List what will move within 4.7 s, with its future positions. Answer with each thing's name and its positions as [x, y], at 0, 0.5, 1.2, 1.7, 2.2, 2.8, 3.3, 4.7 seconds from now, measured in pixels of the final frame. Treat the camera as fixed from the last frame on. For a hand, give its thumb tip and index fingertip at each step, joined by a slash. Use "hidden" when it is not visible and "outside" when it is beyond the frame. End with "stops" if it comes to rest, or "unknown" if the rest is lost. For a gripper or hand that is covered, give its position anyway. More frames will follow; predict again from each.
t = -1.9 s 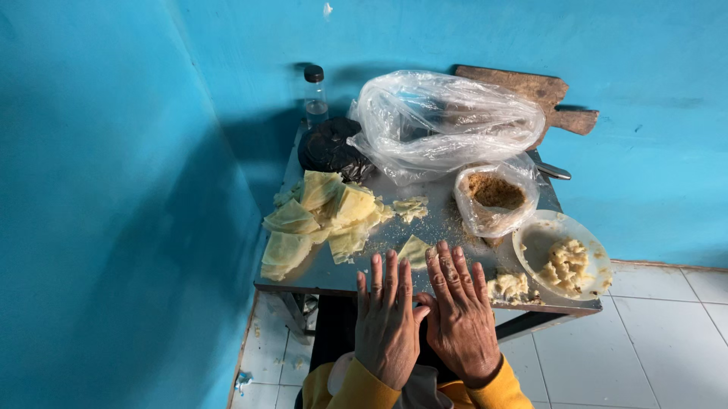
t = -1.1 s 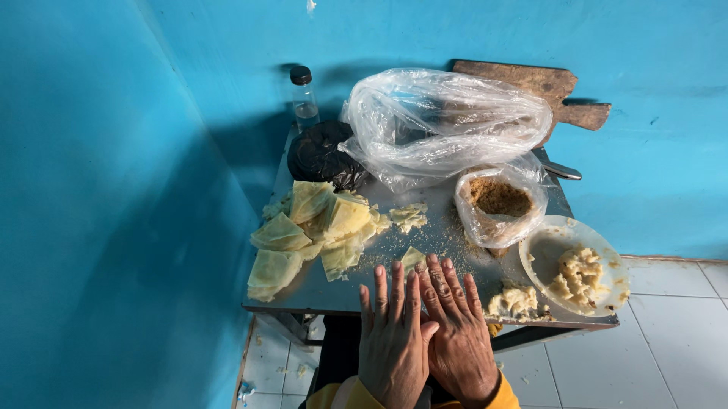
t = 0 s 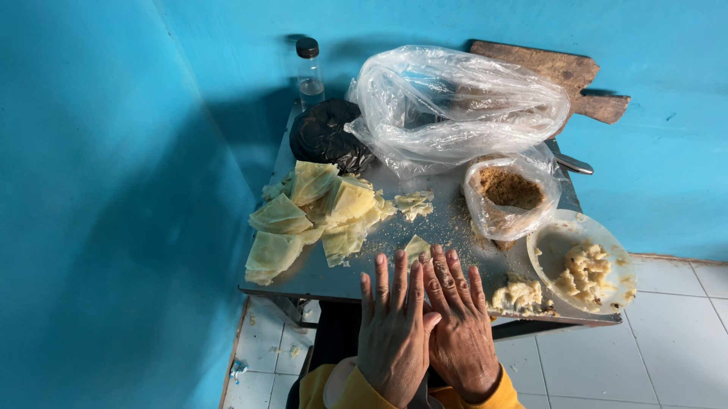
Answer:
left hand: [439, 321]/[416, 264] [436, 318]/[415, 265] [440, 327]/[420, 269] [435, 324]/[414, 269] [429, 319]/[407, 267] [429, 319]/[407, 267] [427, 317]/[404, 267] [420, 324]/[399, 279]

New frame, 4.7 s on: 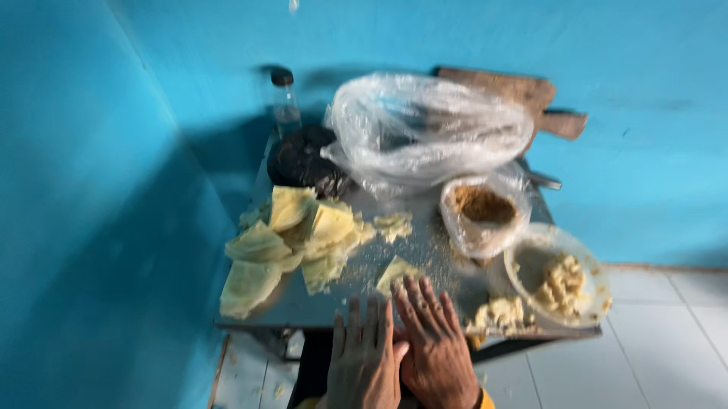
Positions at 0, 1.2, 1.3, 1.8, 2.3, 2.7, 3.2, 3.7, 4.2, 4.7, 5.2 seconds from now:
pale yellow triangular pastry wrapper: [397, 274] [397, 274] [397, 274] [401, 286] [397, 295] [391, 296] [399, 298] [399, 298] [395, 297] stops
left hand: [405, 348]/[381, 302] [379, 293]/[389, 284] [378, 302]/[385, 296] [383, 309]/[385, 303] [383, 314]/[389, 306] [385, 316]/[389, 311] [382, 314]/[385, 307] [383, 314]/[386, 304] [385, 312]/[384, 308] stops
right hand: [405, 331]/[402, 287] [426, 303]/[409, 285] [457, 323]/[439, 304] [513, 359]/[485, 316] [443, 321]/[432, 297] [417, 298]/[397, 269] [486, 241]/[464, 233] [465, 208]/[471, 181] [399, 295]/[396, 286] [428, 312]/[410, 292] [425, 310]/[412, 287]

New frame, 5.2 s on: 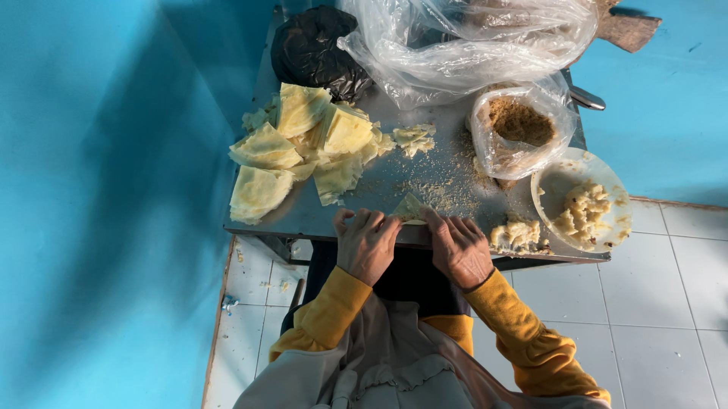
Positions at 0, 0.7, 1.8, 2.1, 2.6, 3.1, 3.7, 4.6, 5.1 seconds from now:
pale yellow triangular pastry wrapper: [409, 211] [411, 215] [408, 210] [409, 214] [409, 212] [409, 208] [407, 192] [435, 53] [428, 93]
large clear plastic bag: [466, 36] [466, 36] [466, 36] [466, 36] [466, 36] [466, 36] [466, 36] [466, 36] [463, 20]
left hand: [398, 225]/[396, 225] [401, 234]/[406, 218] [400, 230]/[403, 217] [406, 213]/[402, 208] [401, 212]/[400, 208] [400, 231]/[399, 207] [400, 212]/[398, 189] [382, 200]/[386, 184] [413, 120]/[419, 77]
right hand: [438, 230]/[428, 206] [436, 229]/[439, 201] [417, 227]/[418, 193] [417, 216]/[419, 166] [422, 211]/[422, 170] [427, 226]/[417, 189] [425, 223]/[413, 174] [443, 39]/outside [414, 77]/[408, 33]

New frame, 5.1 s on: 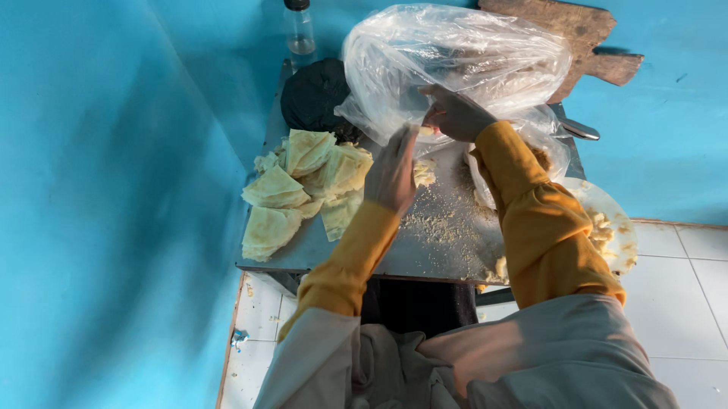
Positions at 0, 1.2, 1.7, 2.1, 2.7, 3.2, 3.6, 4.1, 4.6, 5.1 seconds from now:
pale yellow triangular pastry wrapper: [427, 132] hidden hidden hidden hidden hidden hidden hidden [407, 111] [407, 111]
pale yellow triangular pastry wrapper: hidden hidden hidden [355, 164] [354, 167] [357, 161] [388, 205] [413, 250] [413, 267] [417, 221]
large clear plastic bag: [453, 70] [455, 86] stops
left hand: [414, 157]/[416, 119] [426, 196]/[432, 155] [337, 182]/[340, 167] [341, 156]/[338, 147] [331, 143]/[335, 147] [341, 148]/[346, 148] [379, 202]/[380, 196] [401, 250]/[402, 238] [408, 262]/[406, 257] [399, 220]/[403, 211]
right hand: [412, 118]/[405, 80] [393, 98]/[381, 98] [358, 171]/[334, 154] [365, 160]/[359, 112] [382, 167]/[370, 126] [372, 163]/[378, 112] [401, 230]/[414, 177] [427, 244]/[423, 213] [421, 253]/[425, 216] [435, 229]/[453, 183]

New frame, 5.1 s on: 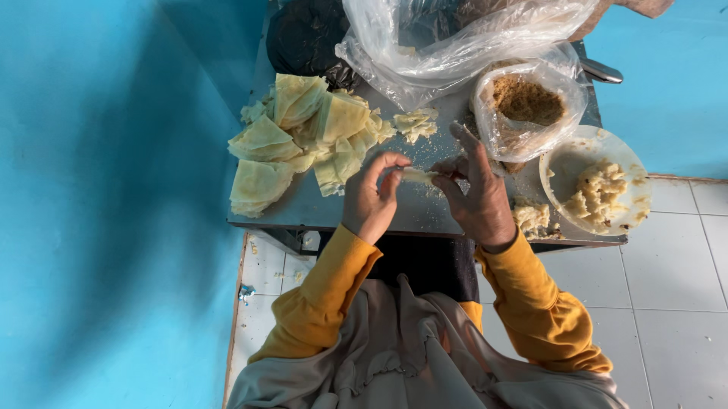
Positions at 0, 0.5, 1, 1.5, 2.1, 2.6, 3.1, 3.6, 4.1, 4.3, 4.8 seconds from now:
pale yellow triangular pastry wrapper: [416, 175] [418, 205] stops
left hand: [397, 173]/[402, 164] [401, 229]/[406, 218] [400, 236]/[407, 216] [403, 235]/[414, 216] [405, 234]/[413, 216] [402, 233]/[412, 218] [393, 214]/[383, 206] [397, 214]/[391, 210] [400, 207]/[396, 203] [394, 211]/[394, 205] [399, 217]/[403, 197]
right hand: [436, 183]/[456, 132] [529, 225]/[511, 193] [533, 263]/[515, 227] [436, 211]/[411, 188] [453, 223]/[431, 193] [516, 95]/[530, 70] [506, 80]/[535, 47] [438, 215]/[420, 198] [439, 201]/[443, 166] [441, 207]/[439, 171] [442, 204]/[438, 168]

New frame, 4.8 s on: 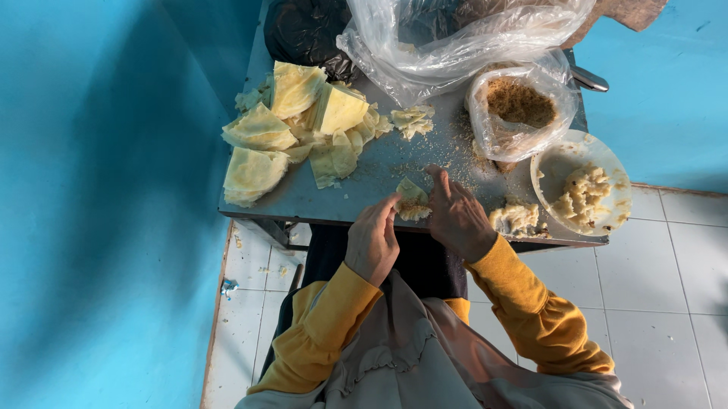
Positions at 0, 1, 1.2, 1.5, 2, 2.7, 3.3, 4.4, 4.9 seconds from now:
pale yellow triangular pastry wrapper: [412, 200] [409, 200] [409, 203] [409, 198] [407, 201] [406, 198] [402, 195] [409, 185] [406, 192]
left hand: [392, 213]/[397, 193] [393, 219]/[403, 189] [399, 208]/[401, 190] [399, 210]/[407, 192] [393, 218]/[398, 208] [395, 204]/[399, 195] [399, 195]/[398, 191] [394, 205]/[397, 196] [399, 222]/[396, 200]
right hand: [435, 201]/[432, 165] [427, 201]/[422, 165] [420, 200]/[423, 164] [421, 204]/[417, 165] [420, 205]/[415, 167] [412, 203]/[406, 149] [419, 203]/[403, 145] [421, 196]/[417, 152] [424, 215]/[419, 179]

